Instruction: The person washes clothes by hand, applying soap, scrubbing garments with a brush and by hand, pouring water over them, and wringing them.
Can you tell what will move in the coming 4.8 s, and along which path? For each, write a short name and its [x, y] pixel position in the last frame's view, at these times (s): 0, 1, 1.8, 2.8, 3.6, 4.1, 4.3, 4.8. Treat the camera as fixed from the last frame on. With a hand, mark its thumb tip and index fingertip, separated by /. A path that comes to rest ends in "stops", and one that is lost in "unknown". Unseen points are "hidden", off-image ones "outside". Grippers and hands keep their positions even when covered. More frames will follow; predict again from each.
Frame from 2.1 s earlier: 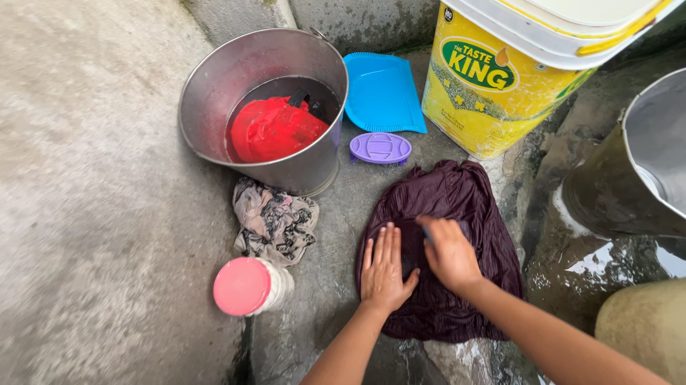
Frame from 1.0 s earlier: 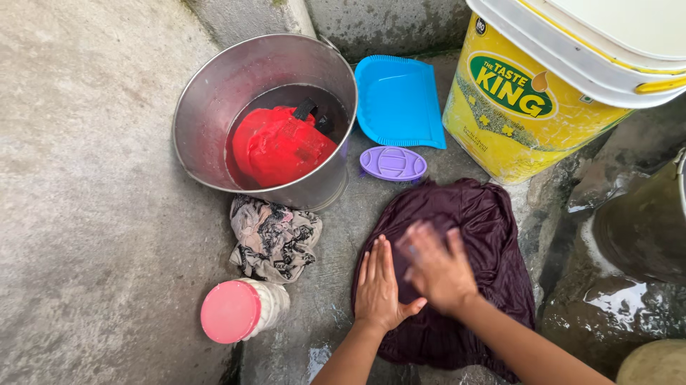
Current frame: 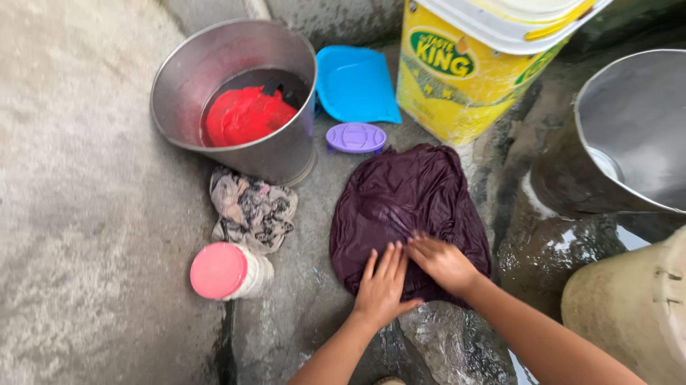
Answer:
dark maroon garment: [407, 219] [397, 219] [387, 232] [395, 225] [396, 228] [389, 250] [384, 258] [382, 266]
blue soap bar: [397, 225] [426, 228] [386, 252] hidden [376, 250] [446, 222] [448, 229] [449, 205]
left hand: [419, 303]/[400, 252] [400, 282]/[387, 252] [387, 301]/[371, 300] [385, 314]/[368, 298] [386, 314]/[367, 299] [324, 313]/[331, 286] [376, 334]/[359, 292] [357, 284]/[380, 265]
right hand: [422, 260]/[407, 241] [416, 224]/[419, 213] [377, 233]/[370, 194] [355, 263]/[336, 241] [379, 273]/[367, 250] [446, 227]/[443, 212] [440, 233]/[446, 223] [430, 230]/[421, 243]

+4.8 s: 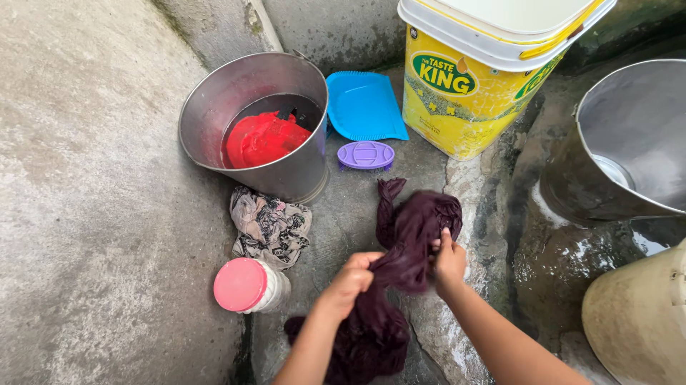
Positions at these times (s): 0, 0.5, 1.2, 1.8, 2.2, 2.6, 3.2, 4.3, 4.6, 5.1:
dark maroon garment: [397, 267] [424, 254] [408, 238] [411, 251] [414, 237] [419, 245] [406, 241] [405, 236] [406, 240] [375, 263]
blue soap bar: [460, 205] [459, 175] [401, 258] [411, 235] [413, 238] [460, 228] hidden [395, 262] [427, 248] [477, 226]
left hand: [372, 284]/[395, 265] [358, 312]/[399, 295] [398, 312]/[384, 308] [397, 314]/[384, 307] [420, 289]/[392, 276] [404, 272]/[406, 261] [389, 300]/[377, 294] [400, 303]/[377, 279] [410, 286]/[380, 258] [353, 254]/[353, 261]
right hand: [443, 231]/[434, 244] [449, 145]/[442, 140] [405, 266]/[392, 251] [405, 220]/[401, 192] [415, 253]/[409, 233] [460, 229]/[469, 219] [381, 275]/[378, 261] [402, 286]/[384, 266] [434, 253]/[420, 239] [468, 226]/[484, 210]

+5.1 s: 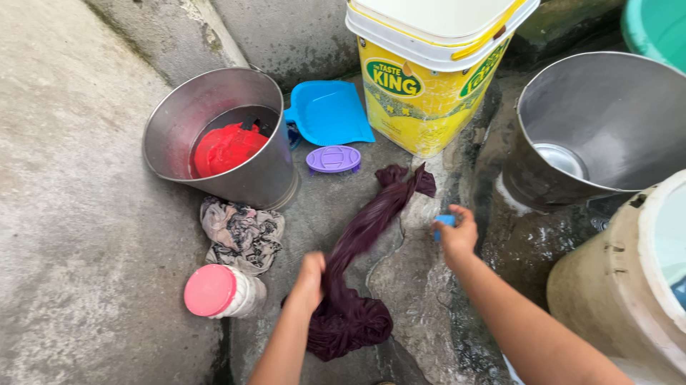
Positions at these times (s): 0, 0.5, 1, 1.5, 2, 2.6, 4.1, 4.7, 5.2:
dark maroon garment: [348, 262] [363, 242] [366, 242] [374, 253] [366, 259] [376, 257] [394, 148] [399, 222] [396, 211]
blue soap bar: [444, 224] [347, 255] [364, 228] hidden hidden [389, 231] [459, 45] [418, 205] [378, 274]
left hand: [328, 254]/[328, 260] [348, 284]/[345, 275] [347, 280]/[340, 277] [372, 276]/[352, 242] [362, 274]/[344, 265] [378, 293]/[371, 282] outside [382, 298]/[365, 284] [387, 300]/[372, 301]
right hand: [436, 224]/[451, 208] [353, 265]/[345, 256] [354, 269]/[338, 244] [402, 220]/[402, 208] [453, 207]/[453, 198] [416, 200]/[414, 178] [445, 57]/[453, 21] [412, 211]/[412, 200] [376, 288]/[363, 270]

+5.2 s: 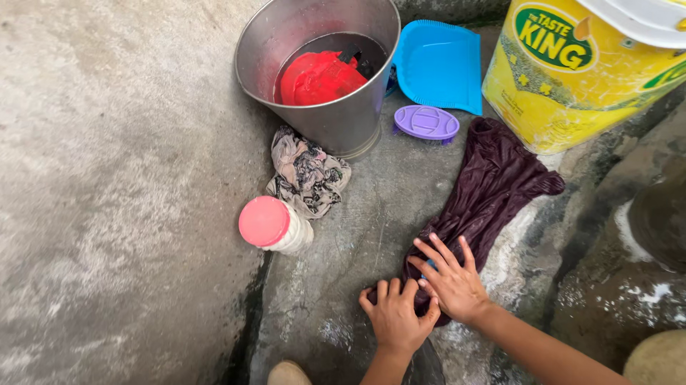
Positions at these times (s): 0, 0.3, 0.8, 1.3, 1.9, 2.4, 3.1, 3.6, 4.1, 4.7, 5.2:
dark maroon garment: [477, 209] [461, 214] [461, 223] [459, 246] [449, 257] [465, 214] [478, 207] [468, 211] [466, 209] [479, 218] [462, 239]
blue soap bar: [430, 266] [445, 228] [467, 170] [486, 230] [526, 193] [463, 205] [381, 193] [304, 194] [299, 196] stops
purple scrub brush: [427, 122] [427, 122] [427, 122] [427, 122] [427, 122] [427, 122] [427, 122] [427, 122] [425, 103] [421, 220] [479, 193]
left hand: [431, 298]/[413, 291] [429, 290]/[413, 292] [430, 288]/[415, 289] [403, 269]/[393, 276] [382, 283]/[359, 260] [428, 277]/[397, 233] [439, 305]/[409, 237] [445, 302]/[416, 236] [446, 299]/[419, 231] [426, 280]/[414, 261] [421, 305]/[405, 302]
right hand: [421, 279]/[413, 256] [447, 191]/[458, 164] [467, 183]/[476, 155] [486, 233]/[484, 218] [519, 200]/[530, 187] [468, 210]/[462, 189] [382, 193]/[384, 180] [320, 195]/[309, 175] [424, 134]/[424, 93] [421, 247]/[417, 202] [471, 211]/[466, 175]

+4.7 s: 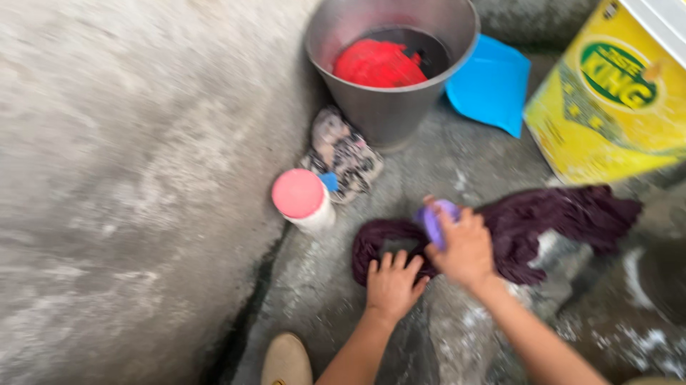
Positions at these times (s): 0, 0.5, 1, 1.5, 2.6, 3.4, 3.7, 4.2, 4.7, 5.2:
dark maroon garment: [493, 235] [474, 252] [476, 246] [485, 247] [488, 245] [469, 251] [460, 251] [445, 270] [437, 261] [454, 261]
purple scrub brush: [441, 222] [503, 210] [517, 207] [490, 313] [516, 222] [530, 315] [532, 284] [543, 212] [513, 194] [490, 332]
left hand: [428, 284]/[419, 264] [419, 306]/[404, 299] [421, 305]/[407, 298] [402, 230]/[391, 221] [414, 298]/[407, 296] [357, 262]/[343, 247] [454, 283]/[444, 247] [424, 303]/[400, 297] [421, 301]/[397, 295] [429, 309]/[417, 268]
right hand: [431, 251]/[438, 206] [488, 226]/[490, 191] [495, 232]/[498, 196] [467, 331]/[479, 282] [508, 240]/[516, 209] [515, 300]/[538, 269] [514, 278]/[545, 245] [519, 229]/[536, 197] [492, 214]/[509, 188] [464, 345]/[486, 305]

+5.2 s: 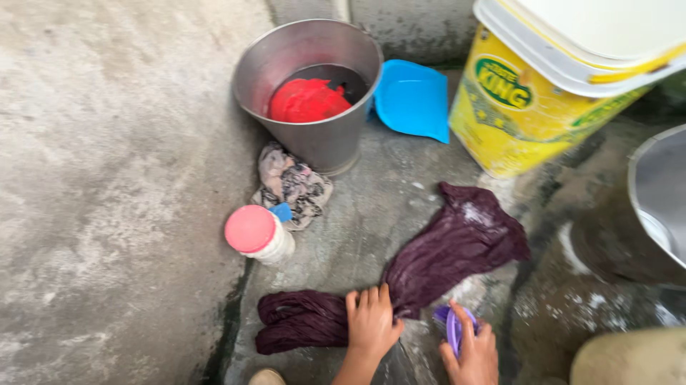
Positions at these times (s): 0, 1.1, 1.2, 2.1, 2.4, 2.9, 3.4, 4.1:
dark maroon garment: [418, 267] [436, 241] [429, 236] [434, 249] [440, 246] [431, 250] stops
purple scrub brush: [460, 326] [477, 265] [448, 255] [471, 281] [472, 284] [455, 264] [444, 203] [417, 208]
left hand: [405, 318]/[387, 281] [423, 295]/[409, 278] [422, 301]/[409, 285] [415, 239]/[395, 217] [415, 197]/[424, 208] [413, 311]/[401, 288] [417, 315]/[405, 297] [416, 312]/[404, 294]
right hand: [444, 345]/[454, 302] [468, 278]/[486, 237] [439, 276]/[442, 237] [456, 301]/[464, 260] [456, 303]/[463, 262] [441, 283]/[455, 240] [438, 223]/[433, 188] [418, 229]/[419, 189]

